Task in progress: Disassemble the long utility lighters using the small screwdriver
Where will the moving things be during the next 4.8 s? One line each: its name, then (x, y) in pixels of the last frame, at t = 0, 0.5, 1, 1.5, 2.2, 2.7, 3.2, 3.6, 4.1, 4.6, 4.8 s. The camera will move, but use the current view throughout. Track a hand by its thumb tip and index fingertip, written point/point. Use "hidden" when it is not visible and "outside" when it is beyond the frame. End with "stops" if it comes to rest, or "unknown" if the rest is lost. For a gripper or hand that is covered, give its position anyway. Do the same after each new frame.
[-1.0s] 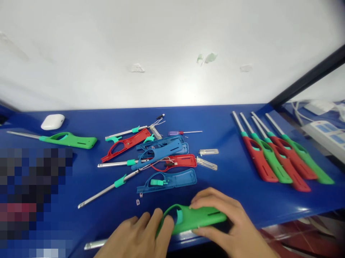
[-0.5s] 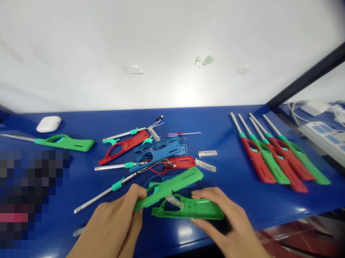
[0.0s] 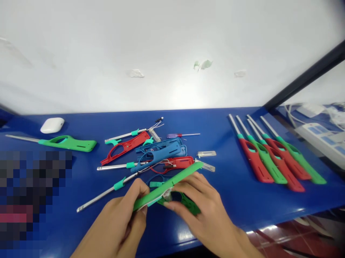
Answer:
green utility lighter body: (170, 184) (164, 179) (146, 170) (129, 161) (123, 158) (121, 156) (122, 155) (122, 156) (138, 158) (143, 150) (147, 145)
clear fuel tank: (168, 195) (172, 195) (197, 175) (195, 159) hidden hidden (166, 123) stops
metal lighter nozzle with wires: hidden hidden hidden hidden (39, 245) (38, 244) (44, 240) (41, 242) (40, 239) (39, 236) (47, 223)
left hand: (141, 206)/(147, 191) (137, 214)/(139, 188) unknown
right hand: (166, 202)/(166, 193) (182, 196)/(165, 189) (204, 177)/(192, 176) (186, 158)/(198, 169) (161, 129)/(175, 135) (160, 132)/(173, 132) (160, 131)/(172, 128) (164, 131)/(166, 126) (148, 155)/(134, 139) (152, 145)/(165, 157) (152, 141)/(165, 153)

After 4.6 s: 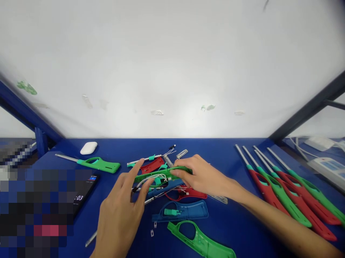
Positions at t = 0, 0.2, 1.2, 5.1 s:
green utility lighter body: (164, 173) (169, 169) (173, 156) (194, 148)
metal lighter nozzle with wires: (92, 239) (96, 229) (101, 205) (140, 187)
left hand: (149, 178)/(142, 160) (144, 176)/(148, 166) (149, 173)/(153, 170) unknown
right hand: (172, 170)/(182, 182) (173, 166)/(183, 178) (180, 157)/(179, 163) (243, 209)/(264, 172)

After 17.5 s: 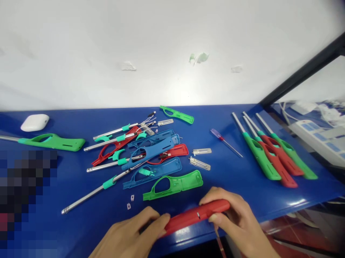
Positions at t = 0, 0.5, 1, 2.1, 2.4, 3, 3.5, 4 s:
red utility lighter body: (191, 217) (195, 215) (194, 206) (172, 183) (179, 176) (192, 163) (206, 154) (204, 154)
metal lighter nozzle with wires: hidden hidden hidden (119, 226) outside (84, 236) (104, 197) (93, 172)
clear fuel tank: hidden hidden hidden (186, 174) (195, 172) (205, 165) (224, 161) (224, 160)
teal lighter trigger: hidden (181, 217) (179, 207) (161, 196) (166, 179) (161, 189) stops
right hand: (207, 211)/(201, 206) (208, 212)/(203, 206) (210, 205)/(204, 184) (196, 179)/(195, 158) (184, 172)/(188, 168) (194, 164)/(199, 160) (207, 159)/(213, 161) (213, 156)/(215, 163)

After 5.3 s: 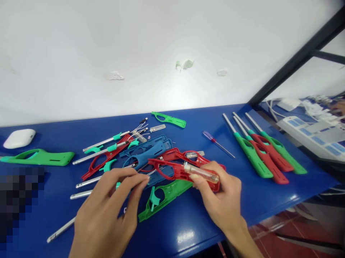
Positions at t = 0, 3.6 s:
small purple-handled screwdriver: (213, 140) (213, 210)
red utility lighter body: (184, 171) (192, 148)
metal lighter nozzle with wires: (86, 193) (99, 191)
green utility lighter: (255, 157) (170, 214)
clear fuel tank: (204, 173) (185, 188)
left hand: (141, 181)/(148, 179) (139, 248)/(156, 225)
right hand: (189, 171)/(195, 180) (219, 212)/(220, 202)

